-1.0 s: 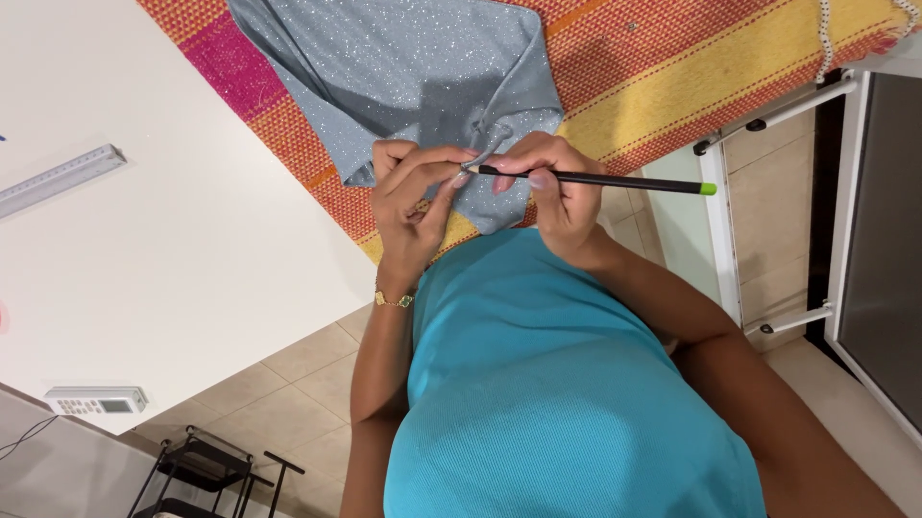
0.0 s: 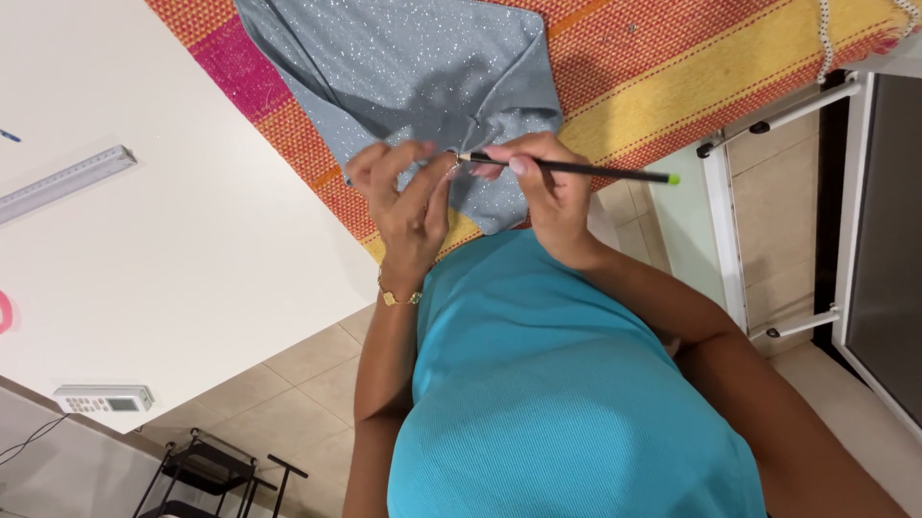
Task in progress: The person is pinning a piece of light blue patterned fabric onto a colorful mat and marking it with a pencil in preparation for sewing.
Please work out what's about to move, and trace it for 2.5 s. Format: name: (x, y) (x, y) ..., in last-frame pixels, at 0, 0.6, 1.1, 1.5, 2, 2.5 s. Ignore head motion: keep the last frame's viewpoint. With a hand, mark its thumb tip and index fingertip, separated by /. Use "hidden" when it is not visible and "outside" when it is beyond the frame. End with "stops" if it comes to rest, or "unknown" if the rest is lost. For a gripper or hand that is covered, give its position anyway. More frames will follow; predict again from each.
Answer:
black pencil with green end: (569, 167) (566, 213) (565, 221) (626, 117) (638, 9) (666, 30)
left hand: (453, 167)/(456, 165) (439, 168)/(452, 170) (439, 177)/(459, 170) (426, 160)/(445, 162) (415, 168)/(426, 162) (439, 152)/(449, 137)
right hand: (516, 163)/(487, 160) (519, 201)/(503, 190) (502, 197)/(495, 187) (624, 97)/(617, 116) (655, 59)/(672, 32) (610, 105)/(620, 71)

